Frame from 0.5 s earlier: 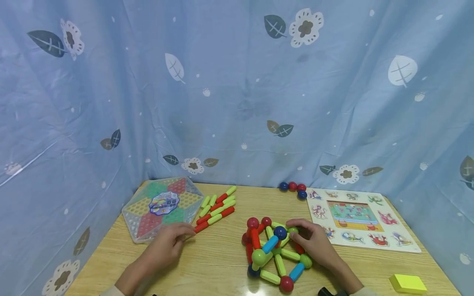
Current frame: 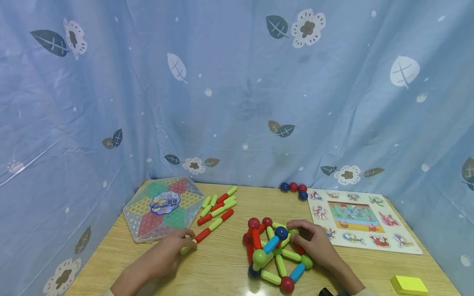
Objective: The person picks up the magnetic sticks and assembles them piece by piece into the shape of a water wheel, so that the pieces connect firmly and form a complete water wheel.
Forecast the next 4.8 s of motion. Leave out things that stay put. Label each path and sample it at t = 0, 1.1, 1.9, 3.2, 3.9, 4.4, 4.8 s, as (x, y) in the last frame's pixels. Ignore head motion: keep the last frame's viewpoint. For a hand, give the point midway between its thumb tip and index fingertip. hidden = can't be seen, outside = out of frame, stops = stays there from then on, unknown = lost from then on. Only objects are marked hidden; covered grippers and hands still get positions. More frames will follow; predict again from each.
magnetic stick-and-ball wheel structure: (277, 253) (278, 254) (278, 254) (275, 251) (284, 246) stops
yellow-green magnetic stick: (187, 248) (272, 216) (264, 224) (266, 231) (283, 240) (279, 241) (279, 242)
red magnetic stick: (202, 235) (193, 238) (193, 238) (193, 238) (193, 238) (191, 241) (205, 238)
yellow-green magnetic stick: (216, 224) (206, 227) stops
red magnetic stick: (227, 215) (218, 218) stops
left hand: (189, 252) (277, 218) (270, 228) (257, 248) (246, 255) (196, 242) (210, 241)
right hand: (290, 233) (291, 233) (289, 234) (281, 247) (293, 232) (287, 233) (288, 234)

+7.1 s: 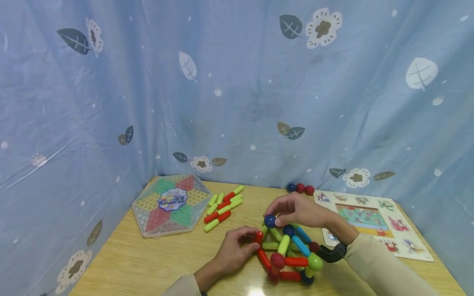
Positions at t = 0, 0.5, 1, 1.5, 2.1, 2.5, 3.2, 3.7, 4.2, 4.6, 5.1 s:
blue magnetic ball: (270, 221) (264, 231) (264, 233) (264, 233) (264, 233) (264, 233) (264, 233) (264, 233) (266, 234) (263, 237) (261, 235)
yellow-green magnetic stick: (212, 225) (212, 225) (212, 225) (212, 225) (215, 235) (241, 230) (271, 247) stops
left hand: (263, 241) (264, 243) (263, 245) (249, 236) (218, 234) (246, 236) (280, 254) (279, 259) (271, 234) (264, 235) (264, 253)
right hand: (273, 220) (268, 230) (295, 215) (301, 226) (301, 227) (301, 227) (301, 228) (300, 229) (299, 231) (301, 228) (291, 247)

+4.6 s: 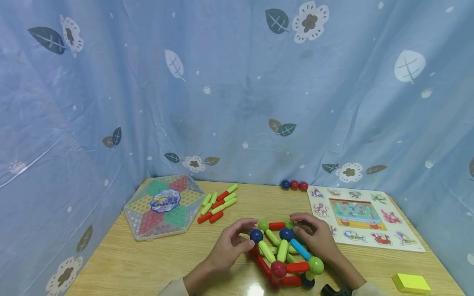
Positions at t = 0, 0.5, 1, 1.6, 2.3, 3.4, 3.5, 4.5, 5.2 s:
yellow-green magnetic stick: (283, 251) (281, 247) (283, 240) (285, 243) (285, 242) (285, 242) (285, 242) (285, 242) (287, 247)
red magnetic stick: (216, 217) (216, 217) (216, 217) (216, 217) (216, 217) (257, 218) (261, 218) (270, 233) (273, 235)
left hand: (257, 234) (258, 252) (259, 249) (261, 252) (253, 245) (258, 214) (262, 215) (263, 230) (261, 256)
right hand: (294, 225) (284, 244) (285, 238) (287, 240) (288, 234) (293, 226) (292, 227) (300, 223) (306, 263)

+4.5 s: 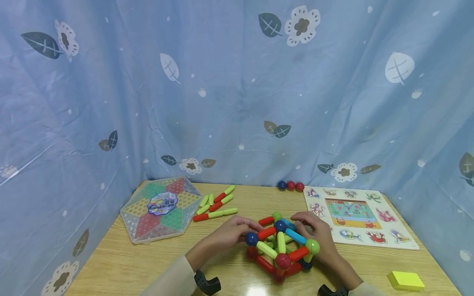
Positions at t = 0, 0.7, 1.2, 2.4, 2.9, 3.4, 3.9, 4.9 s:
magnetic stick-and-ball wheel structure: (281, 247) (282, 251) (274, 235) (274, 237) (274, 236) (274, 236) (273, 239) (280, 255)
yellow-green magnetic stick: (281, 243) (283, 247) (278, 227) (288, 267) stops
yellow-green magnetic stick: (267, 250) (267, 252) (268, 236) (273, 277) stops
red magnetic stick: (267, 234) (267, 236) (261, 223) (259, 234) stops
red magnetic stick: (201, 217) (201, 217) (201, 217) (202, 219) (216, 244) (228, 217) (244, 216) (247, 227)
yellow-green magnetic stick: (230, 211) (230, 211) (230, 211) (230, 211) (220, 212) stops
left hand: (260, 231) (258, 257) (258, 246) (207, 223) (218, 242) (231, 221) (248, 221) (251, 232)
right hand: (296, 223) (303, 263) (297, 237) (297, 237) (297, 237) (296, 236) (297, 240) (298, 188)

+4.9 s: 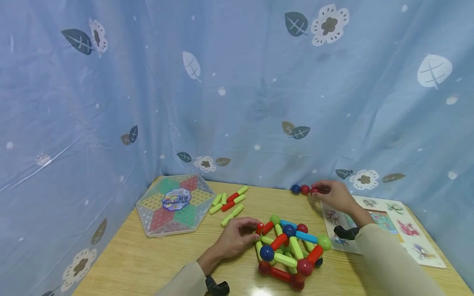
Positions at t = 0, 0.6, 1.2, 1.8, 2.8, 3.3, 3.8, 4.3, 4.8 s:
magnetic stick-and-ball wheel structure: (293, 252) (293, 252) (293, 252) (293, 252) (300, 267) stops
yellow-green magnetic stick: (296, 248) (296, 248) (296, 248) (296, 248) (296, 248) (296, 248) (296, 248) (306, 275) (306, 272)
red magnetic stick: (266, 262) (266, 262) (266, 262) (266, 262) (266, 262) (266, 262) (266, 262) (280, 290) hidden
blue magnetic ball: (267, 253) (267, 253) (267, 253) (267, 253) (267, 253) (267, 253) (267, 253) (275, 277) (276, 281)
yellow-green magnetic stick: (286, 260) (286, 260) (286, 260) (286, 260) (286, 260) (286, 260) (286, 260) (292, 287) (296, 288)
red magnetic stick: (279, 242) (279, 242) (279, 242) (279, 242) (279, 242) (279, 242) (279, 242) (290, 266) (289, 266)
red magnetic stick: (259, 229) (266, 238) (267, 241) (267, 241) (267, 241) hidden hidden hidden hidden
red magnetic ball: (315, 192) (280, 223) (270, 233) (271, 235) (271, 235) (271, 235) (271, 235) (266, 236) (264, 240)
yellow-green magnetic stick: (227, 220) (227, 220) (227, 220) hidden (250, 231) (267, 251) (270, 254) (268, 255) (269, 259)
left hand: (263, 234) (270, 243) (271, 245) (249, 226) (253, 230) (273, 255) (266, 245) (269, 250) (267, 255)
right hand: (313, 192) (284, 222) (274, 231) (311, 228) (309, 242) (309, 242) (307, 245) (305, 249) (309, 240)

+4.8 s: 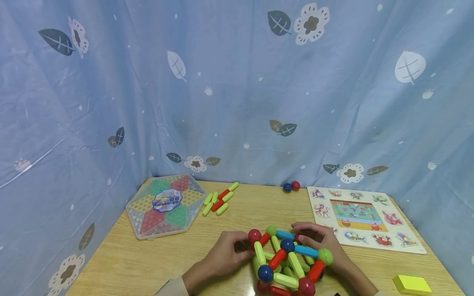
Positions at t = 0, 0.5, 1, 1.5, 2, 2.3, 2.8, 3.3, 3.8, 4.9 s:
magnetic stick-and-ball wheel structure: (289, 261) (288, 262) (289, 263) (289, 262) (289, 262) (290, 263) (289, 263) (288, 266) (283, 251) (275, 234)
yellow-green magnetic stick: (295, 265) (297, 266) (297, 266) (297, 266) (297, 266) (297, 266) (297, 266) (298, 274) (294, 267) (284, 260)
blue magnetic ball: (265, 275) (267, 277) (267, 277) (267, 277) (267, 277) (267, 277) (267, 277) (268, 287) (266, 284) (257, 271)
yellow-green magnetic stick: (286, 281) (288, 283) (288, 283) (288, 283) (288, 283) (288, 283) (288, 283) (290, 291) (285, 285) (274, 269)
red magnetic stick: (278, 260) (279, 261) (279, 261) (279, 261) (279, 261) (279, 261) (279, 261) (279, 270) (275, 264) (266, 259)
red magnetic ball: (255, 236) (255, 239) (255, 239) (255, 239) (257, 232) (256, 237) (253, 241) (252, 247) (248, 243) (242, 246)
yellow-green magnetic stick: (260, 254) (260, 257) (260, 257) (260, 257) (260, 257) (260, 257) (260, 257) (259, 266) (256, 263) (250, 258)
yellow-green magnetic stick: (222, 209) (222, 209) (232, 212) (273, 229) (273, 240) (272, 244) (271, 244) (270, 250) (265, 244) (259, 247)
left hand: (258, 251) (222, 208) (236, 216) (275, 230) (277, 243) (277, 248) (253, 241) (260, 254) (258, 232) (255, 216)
right hand: (298, 234) (298, 235) (298, 236) (298, 236) (298, 236) (297, 236) (310, 244) (310, 266) (303, 237) (294, 214)

